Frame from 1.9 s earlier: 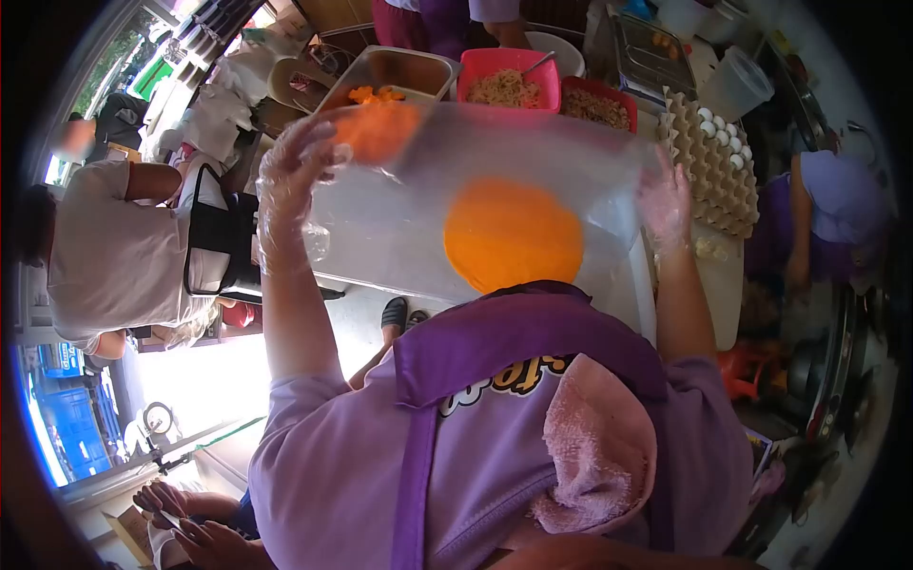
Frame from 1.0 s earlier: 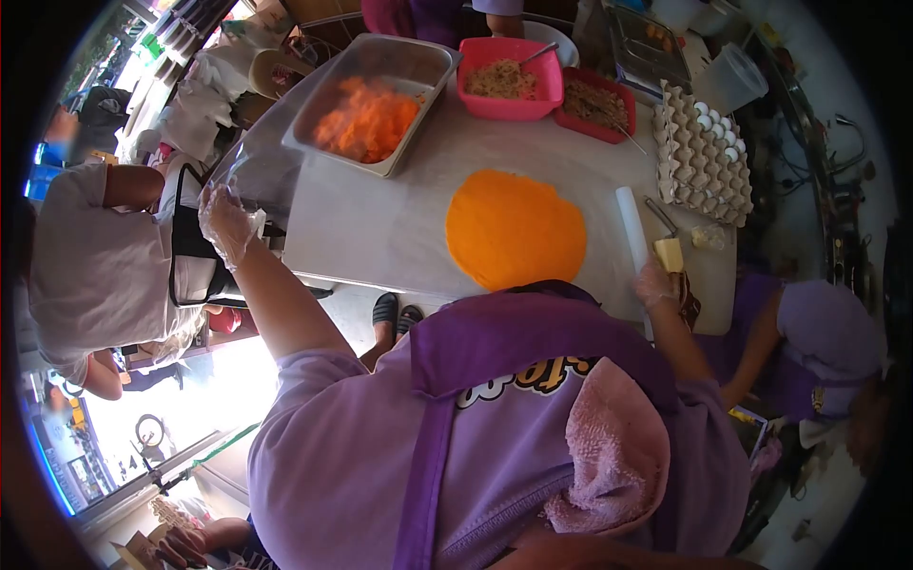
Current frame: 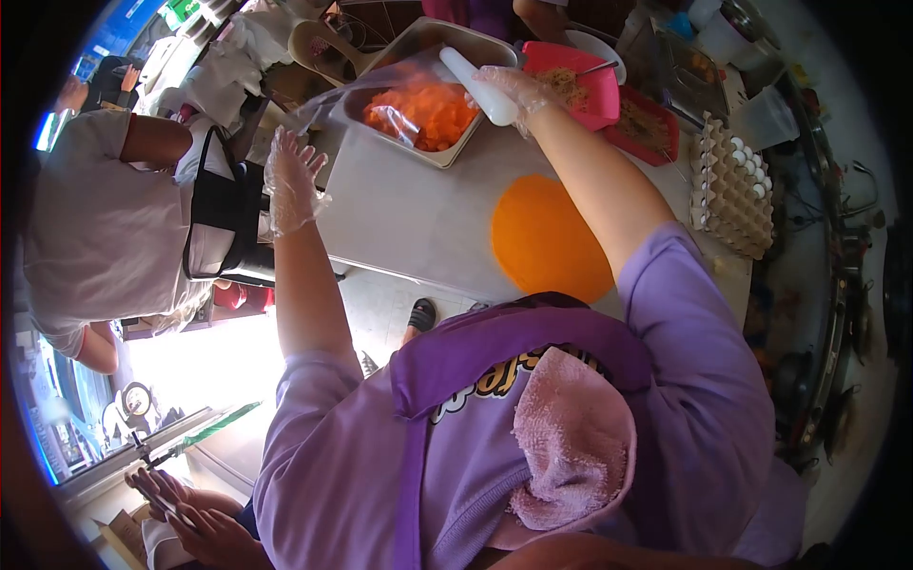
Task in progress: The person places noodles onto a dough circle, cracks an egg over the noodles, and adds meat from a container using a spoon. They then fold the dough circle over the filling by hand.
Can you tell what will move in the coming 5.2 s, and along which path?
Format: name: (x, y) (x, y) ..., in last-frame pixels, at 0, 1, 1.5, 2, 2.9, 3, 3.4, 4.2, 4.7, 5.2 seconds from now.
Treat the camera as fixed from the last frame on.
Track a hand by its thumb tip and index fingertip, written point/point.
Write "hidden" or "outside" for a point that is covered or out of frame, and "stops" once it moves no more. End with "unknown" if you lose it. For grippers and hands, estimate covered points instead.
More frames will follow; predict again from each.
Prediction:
handful of noodles: hidden hidden hidden (546, 103) (593, 90) (598, 118) (572, 220) (579, 217) (576, 218) (571, 214)
left hand: (282, 131)/(291, 133) (514, 223)/(504, 196) (508, 225)/(501, 200) stops
right hand: (468, 72)/(462, 75) (625, 219)/(633, 203) (556, 83)/(560, 57) (544, 123)/(539, 92) (599, 80)/(588, 73) (602, 111)/(589, 102) (573, 226)/(569, 204) (587, 274)/(583, 269) (594, 209)/(586, 191) (585, 230)/(585, 224)

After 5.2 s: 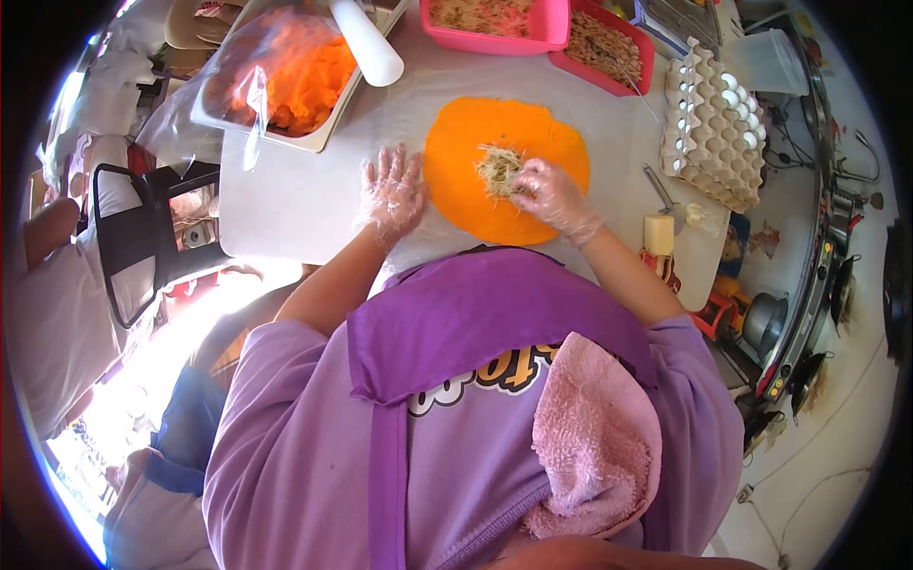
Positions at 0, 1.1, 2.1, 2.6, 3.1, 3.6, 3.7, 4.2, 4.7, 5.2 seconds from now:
right hand: (519, 191)/(519, 185) (472, 4)/(471, 0) (521, 170)/(515, 164) (513, 169)/(515, 160) (526, 224)/(539, 164) (529, 232)/(535, 160) (522, 209)/(541, 145) (499, 168)/(517, 133) (517, 175)/(523, 152) (514, 196)/(518, 168)

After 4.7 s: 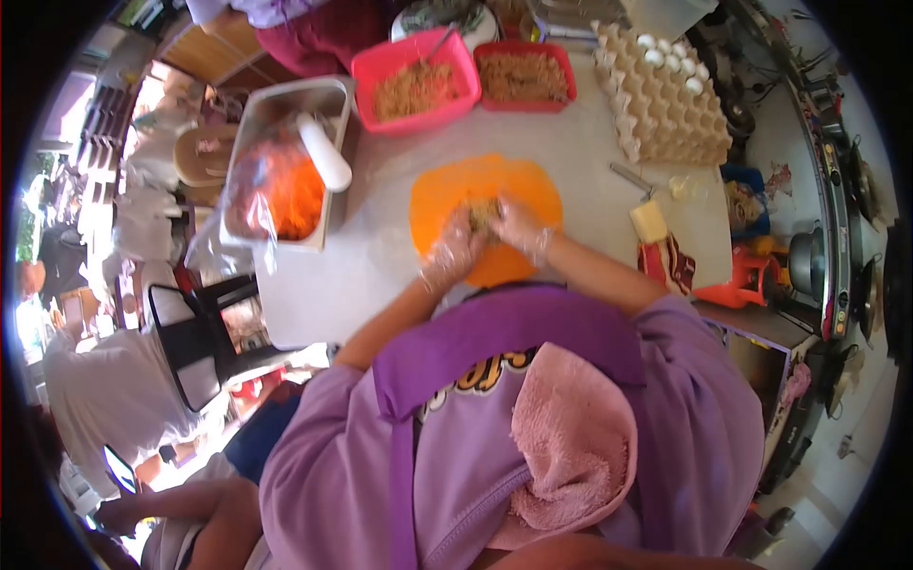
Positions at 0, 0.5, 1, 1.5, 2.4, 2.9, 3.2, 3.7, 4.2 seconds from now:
left hand: (483, 235)/(464, 208) (467, 246)/(458, 218) (476, 245)/(459, 215) (479, 248)/(476, 216) (481, 248)/(478, 217) (462, 230)/(453, 206) (465, 241)/(451, 214) (469, 250)/(452, 219) (479, 246)/(476, 214)
right hand: (490, 220)/(491, 198) (489, 238)/(485, 214) (485, 243)/(479, 214) (485, 246)/(479, 218) (494, 244)/(490, 222) (483, 216)/(474, 190) (481, 212)/(469, 187) (510, 238)/(491, 219) (507, 234)/(491, 217)

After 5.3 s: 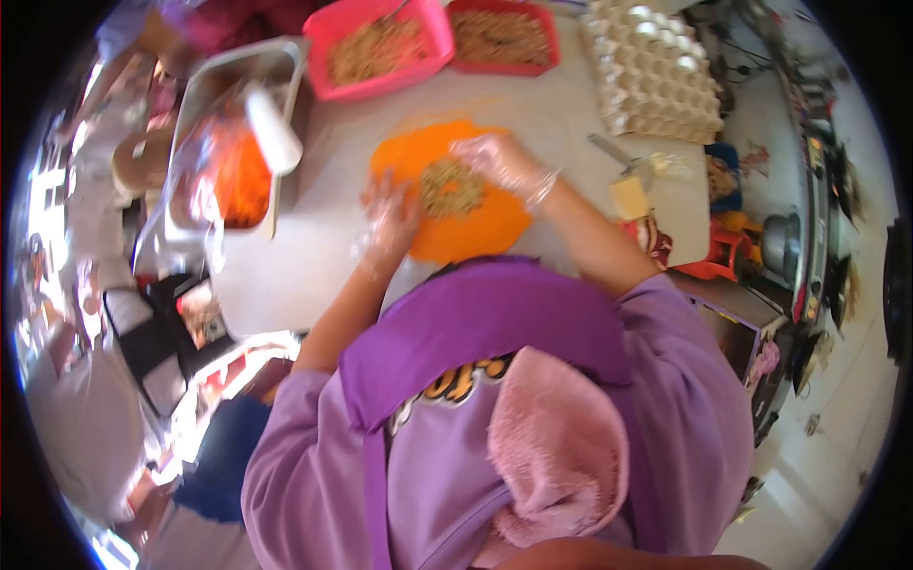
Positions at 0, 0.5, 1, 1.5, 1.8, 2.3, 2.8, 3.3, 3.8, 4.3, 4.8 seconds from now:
white egg: (646, 30) (646, 30) (642, 15) outside (265, 89) (265, 109) (382, 116) (434, 156) (436, 161) (434, 165) (437, 169)
left hand: (413, 204)/(408, 185) (413, 217)/(404, 200) (398, 218)/(387, 198) (254, 188)/(297, 159) (259, 157)/(292, 137) (255, 157)/(282, 135) (336, 165)/(356, 150) (430, 167)/(430, 147) (441, 170)/(437, 152) (440, 172)/(434, 156) (431, 171)/(437, 159)
right hand: (461, 165)/(452, 152) (582, 67)/(585, 63) (640, 19)/(648, 11) outside (251, 102)/(249, 85) (256, 119)/(249, 105) (383, 95)/(360, 105) (442, 161)/(429, 151) (433, 164)/(425, 155) (438, 172)/(429, 159) (447, 161)/(427, 161)

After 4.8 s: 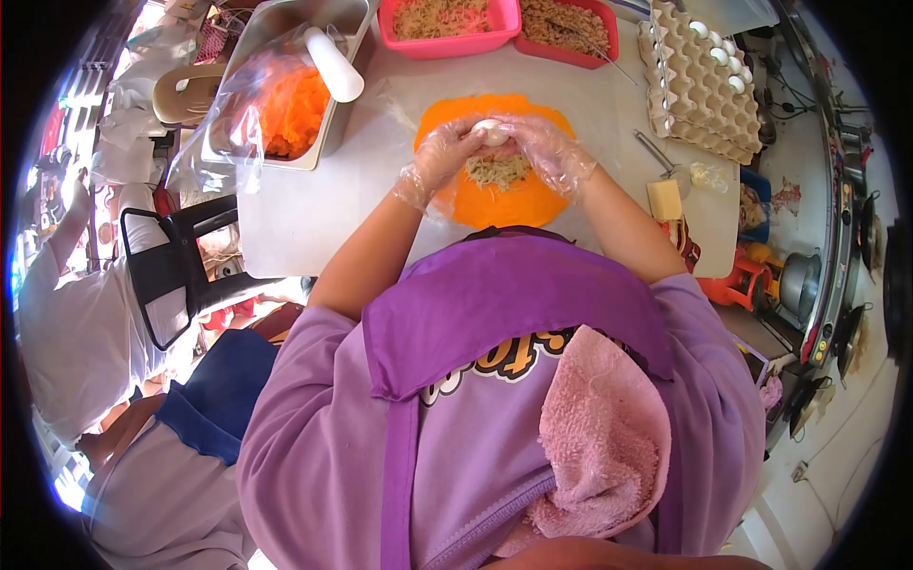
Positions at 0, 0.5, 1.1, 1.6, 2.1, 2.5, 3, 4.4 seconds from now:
left hand: (485, 132)/(492, 124) (489, 136)/(490, 129) (500, 149)/(508, 134) (501, 146)/(503, 131) (501, 151)/(500, 131) (501, 151)/(496, 133) (491, 138)/(491, 128) (481, 136)/(473, 128)
right hand: (503, 124)/(483, 122) (492, 130)/(483, 125) (497, 149)/(488, 133) (490, 138)/(491, 124) (489, 138)/(487, 131) (490, 137)/(487, 134) (498, 141)/(491, 125) (496, 132)/(495, 129)

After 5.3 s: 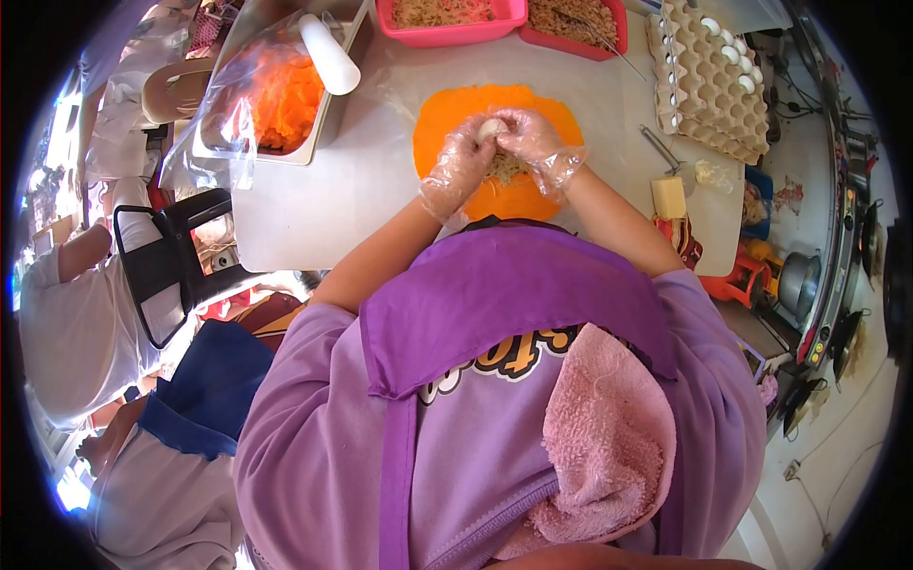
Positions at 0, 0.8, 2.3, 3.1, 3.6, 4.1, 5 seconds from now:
white egg: (492, 130) (494, 133) (484, 133) (456, 146) (353, 227) hidden hidden
left hand: (498, 137)/(491, 120) (494, 140)/(489, 123) (467, 132)/(480, 120) (445, 154)/(457, 135) (332, 230)/(354, 208) (367, 294)/(367, 288) (393, 246)/(392, 239)
right hand: (493, 136)/(486, 118) (502, 136)/(498, 116) (499, 114)/(493, 119) (543, 91)/(523, 92) (526, 136)/(514, 130) (543, 138)/(541, 120) (541, 144)/(542, 129)

